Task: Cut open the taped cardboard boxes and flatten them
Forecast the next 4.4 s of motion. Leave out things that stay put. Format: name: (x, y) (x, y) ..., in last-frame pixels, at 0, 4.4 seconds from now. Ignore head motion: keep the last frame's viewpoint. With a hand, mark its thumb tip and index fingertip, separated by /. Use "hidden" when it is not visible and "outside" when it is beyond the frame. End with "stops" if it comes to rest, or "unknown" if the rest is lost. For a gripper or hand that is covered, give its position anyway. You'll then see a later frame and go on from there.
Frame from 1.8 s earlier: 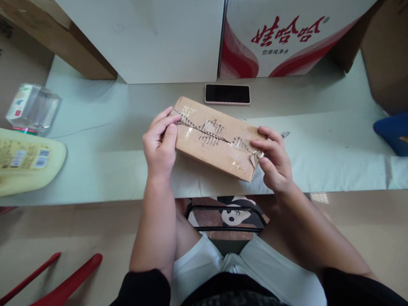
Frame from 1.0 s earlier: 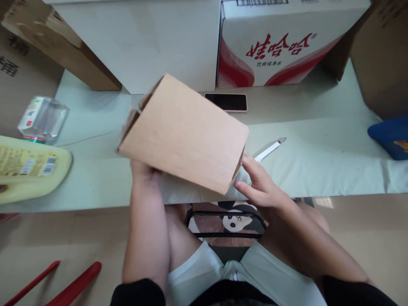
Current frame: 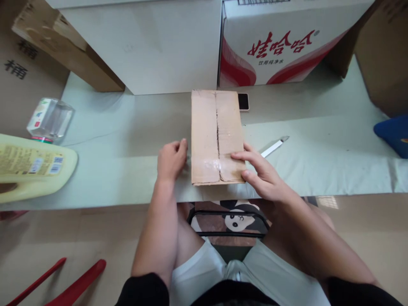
small brown cardboard box: (217, 138) (197, 136)
right hand: (240, 175)/(228, 158) (235, 169)/(233, 168)

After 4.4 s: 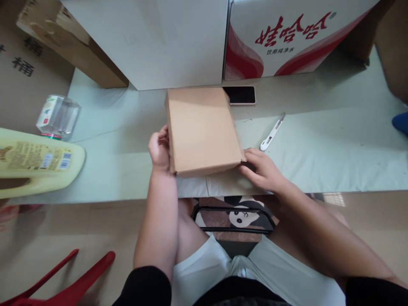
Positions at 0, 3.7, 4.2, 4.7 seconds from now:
small brown cardboard box: (203, 130) hidden (362, 40) hidden
left hand: (164, 131)/(171, 129) (148, 122)/(166, 121) (161, 119)/(176, 128) (158, 118)/(175, 124)

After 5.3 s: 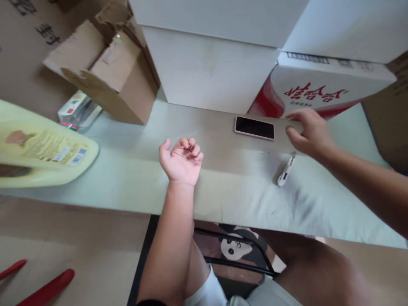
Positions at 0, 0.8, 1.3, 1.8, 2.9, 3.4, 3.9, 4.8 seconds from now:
brown cardboard box with clear tape: (113, 78) (124, 76) (175, 109) hidden (236, 168) (231, 165) (230, 130) (237, 156)
left hand: (165, 139)/(183, 149) (90, 152)/(129, 169) (99, 161)/(148, 174) (120, 141)/(144, 155) (228, 147)/(223, 136) (208, 142)/(213, 137) (206, 137)/(210, 144) (213, 144)/(208, 147)
right hand: (286, 129)/(283, 122) (120, 109)/(102, 92) (210, 151)/(199, 147) unknown

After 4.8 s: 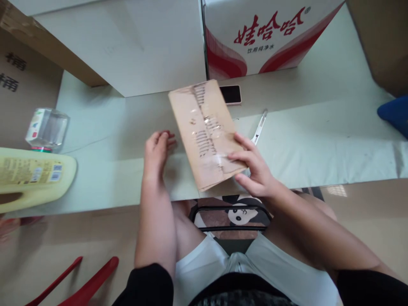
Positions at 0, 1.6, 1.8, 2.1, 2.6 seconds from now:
brown cardboard box with clear tape: (205, 134) (202, 145) stops
white utility knife: (259, 128) hidden hidden (228, 197) (227, 182)
left hand: (168, 129)/(170, 133) (167, 133)/(161, 127) stops

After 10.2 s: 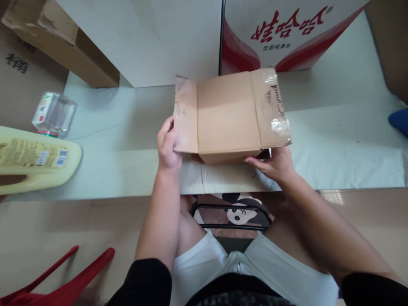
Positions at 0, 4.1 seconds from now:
left hand: (176, 128)/(183, 120) (104, 134)/(115, 141)
right hand: (243, 159)/(253, 147) (260, 55)/(263, 41)

